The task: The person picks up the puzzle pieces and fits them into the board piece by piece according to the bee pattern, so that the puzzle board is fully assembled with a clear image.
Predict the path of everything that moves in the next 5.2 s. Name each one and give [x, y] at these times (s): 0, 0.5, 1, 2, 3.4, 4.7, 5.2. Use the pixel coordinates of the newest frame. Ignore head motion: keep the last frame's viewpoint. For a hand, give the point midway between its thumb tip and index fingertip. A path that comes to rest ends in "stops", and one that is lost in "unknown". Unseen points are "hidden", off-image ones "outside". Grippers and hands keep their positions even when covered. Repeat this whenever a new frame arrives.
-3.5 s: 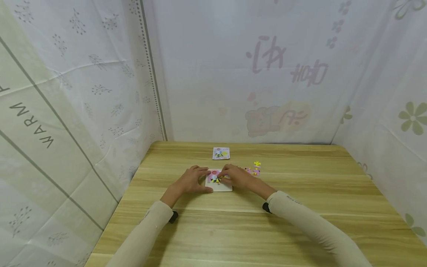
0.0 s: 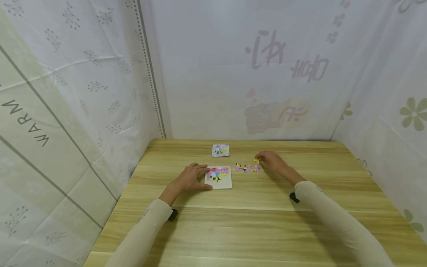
yellow bee-face puzzle piece: [257, 159] [257, 160] [257, 161] [242, 165] [222, 176] stops
right hand: [254, 161] [255, 162] [254, 162] [240, 166] [220, 179] [223, 174] [232, 169]

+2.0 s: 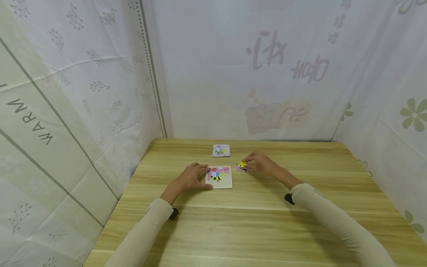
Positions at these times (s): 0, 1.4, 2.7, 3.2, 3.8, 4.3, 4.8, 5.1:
yellow bee-face puzzle piece: [243, 165] [223, 176] stops
pink puzzle piece: [238, 168] [238, 168] [238, 168] [238, 168] [237, 168] [230, 171] [225, 173] [221, 175]
right hand: [240, 166] [221, 178] [224, 174] [233, 169] [233, 169] [228, 171] [221, 174] [218, 176]

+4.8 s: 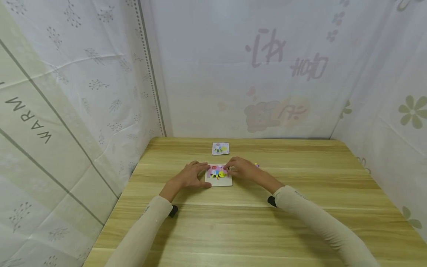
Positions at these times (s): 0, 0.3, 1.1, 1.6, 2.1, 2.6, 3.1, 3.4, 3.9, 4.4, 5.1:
pink puzzle piece: [225, 171] [221, 173] [212, 178] stops
right hand: [221, 173] [218, 174] [209, 180] [206, 183] [206, 183] [206, 183] [214, 177] [221, 174] [232, 169] [242, 166] [237, 170]

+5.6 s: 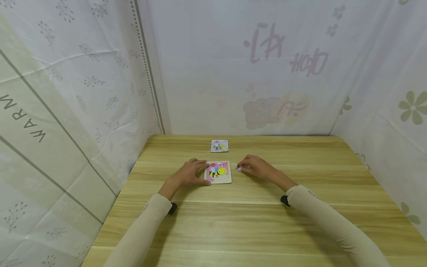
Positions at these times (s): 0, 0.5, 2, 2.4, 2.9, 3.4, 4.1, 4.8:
pink puzzle piece with black stripes: [239, 168] [233, 169] [217, 178] stops
right hand: [236, 169] [229, 170] [213, 179] stops

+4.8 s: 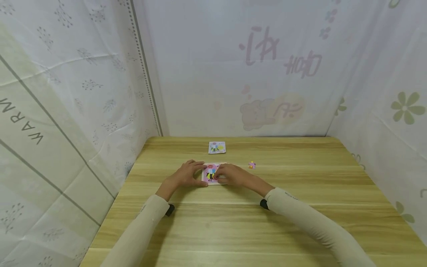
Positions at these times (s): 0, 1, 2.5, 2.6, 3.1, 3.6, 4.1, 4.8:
pink puzzle piece with orange spot: [252, 165] hidden [241, 170] [237, 171] [229, 172] [223, 177] stops
right hand: [211, 181] [238, 166] [236, 172] [234, 172] [224, 174] [218, 179] stops

